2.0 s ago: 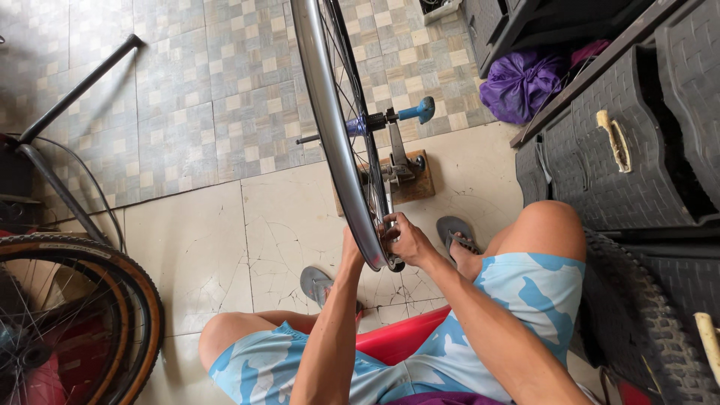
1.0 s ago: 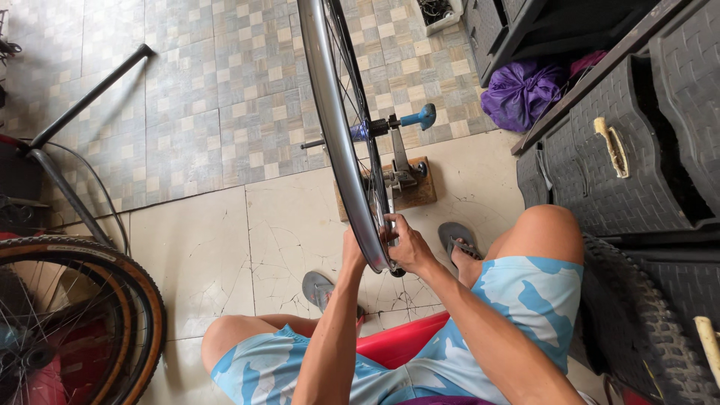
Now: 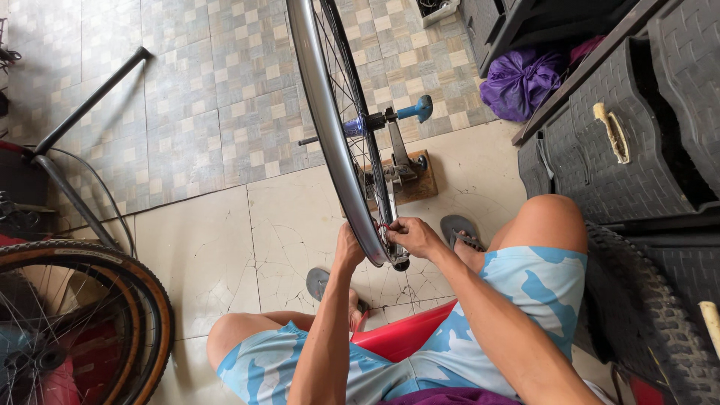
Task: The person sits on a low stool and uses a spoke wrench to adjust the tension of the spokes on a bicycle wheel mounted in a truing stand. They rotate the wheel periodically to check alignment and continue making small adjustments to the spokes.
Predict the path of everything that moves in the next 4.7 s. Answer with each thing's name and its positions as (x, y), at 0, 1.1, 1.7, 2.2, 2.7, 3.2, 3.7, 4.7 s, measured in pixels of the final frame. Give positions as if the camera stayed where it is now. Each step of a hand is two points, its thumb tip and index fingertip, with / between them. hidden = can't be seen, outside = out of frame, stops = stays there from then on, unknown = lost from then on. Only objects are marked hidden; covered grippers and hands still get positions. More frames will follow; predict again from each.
small red spoke wrench: (385, 232) (383, 229) (385, 230) (386, 232) (387, 208) (381, 230) (385, 230) (387, 229)
right hand: (386, 233)/(388, 234) (386, 233)/(384, 229) (383, 238)/(382, 230) (385, 229)/(385, 231) (391, 212)/(387, 213) (385, 234)/(384, 234) (385, 237)/(382, 220) (382, 239)/(383, 214)

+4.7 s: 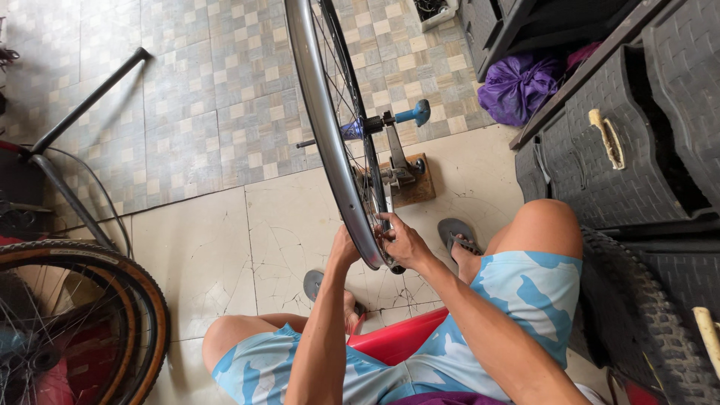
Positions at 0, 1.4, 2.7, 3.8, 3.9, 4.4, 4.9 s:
left hand: (380, 230)/(370, 230) (371, 224)/(370, 229) (372, 224)/(373, 232) (361, 213)/(365, 217) (361, 215)/(366, 213) (372, 223)/(371, 224) (373, 230)/(373, 233)
right hand: (379, 241)/(380, 216) (380, 237)/(383, 237) (383, 230)/(376, 229) (380, 241)/(372, 234) (381, 238)/(377, 236) (385, 237)/(388, 234) (377, 228)/(375, 240)

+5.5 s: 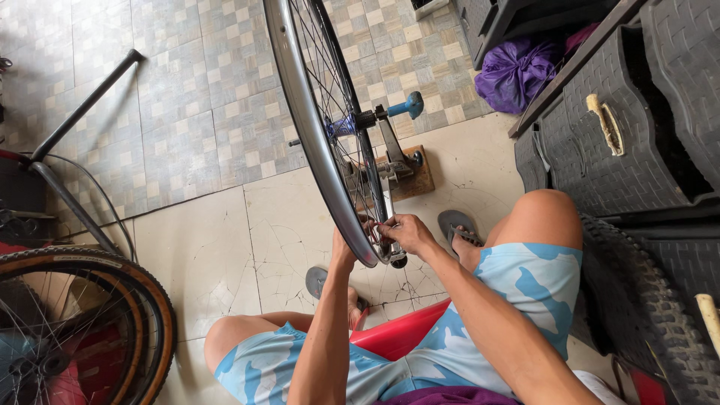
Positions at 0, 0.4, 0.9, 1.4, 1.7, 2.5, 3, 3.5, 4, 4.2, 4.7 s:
small red spoke wrench: (377, 231) (379, 230) (382, 229) (383, 227) (383, 228) (388, 214) (377, 233) (378, 228) stops
right hand: (380, 228)/(382, 229) (377, 237)/(381, 228) (377, 244)/(379, 219) (377, 239)/(381, 213) (377, 243)/(380, 214) (391, 218)/(394, 217) (376, 236)/(377, 234) (379, 225)/(375, 223) (384, 233)/(381, 223) (379, 224)/(377, 224) (381, 236)/(380, 225)

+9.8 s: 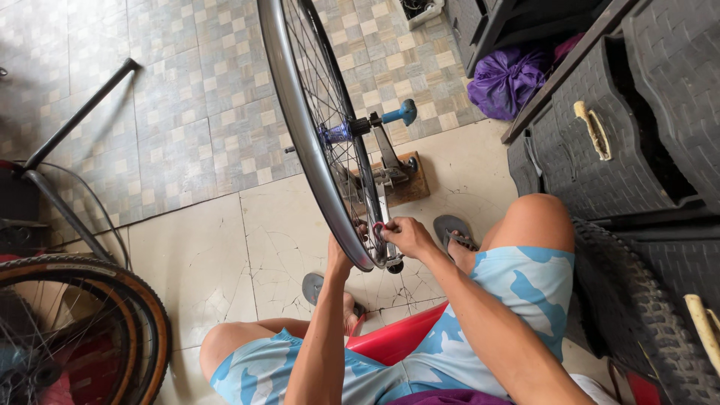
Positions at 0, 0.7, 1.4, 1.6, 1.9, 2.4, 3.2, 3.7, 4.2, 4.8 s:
bicycle wheel with gray rim and blue hub: (327, 134) (337, 133) (339, 136) (341, 136) (337, 137) (340, 134) (332, 134) (346, 134) (344, 135) (340, 136)
left hand: (363, 225)/(364, 230) (368, 226)/(367, 236) (376, 238)/(369, 237) (372, 234)/(364, 235) (373, 238)/(364, 239) (366, 232)/(366, 235) (370, 225)/(369, 225) (368, 227)/(367, 228) (375, 233)/(372, 232) (369, 235)/(367, 240)
right hand: (384, 234)/(388, 233) (379, 244)/(379, 223) (377, 246)/(373, 218) (377, 249)/(381, 216) (375, 251)/(376, 213) (374, 244)/(371, 240) (380, 236)/(382, 237) (380, 240)/(379, 235) (383, 239)/(384, 227) (379, 246)/(377, 228)

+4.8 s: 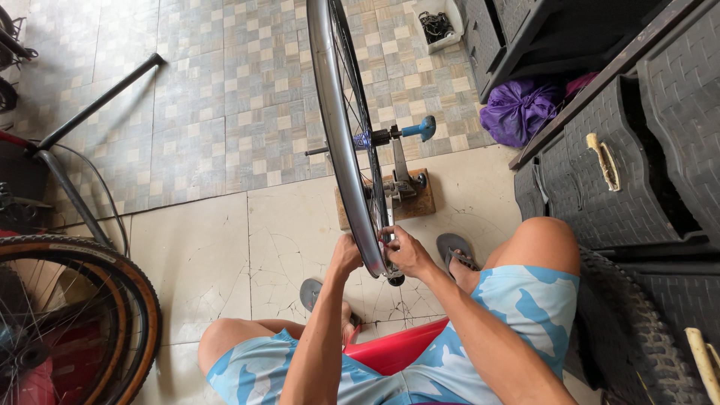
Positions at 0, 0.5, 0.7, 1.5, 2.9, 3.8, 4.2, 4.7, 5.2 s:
right hand: (384, 251)/(383, 234) (380, 256)/(382, 230) (381, 254)/(386, 226) (382, 248)/(384, 229) (383, 244)/(374, 240) (385, 235)/(377, 235) (383, 244)/(378, 240) (379, 251)/(380, 246) (380, 243)/(378, 239)

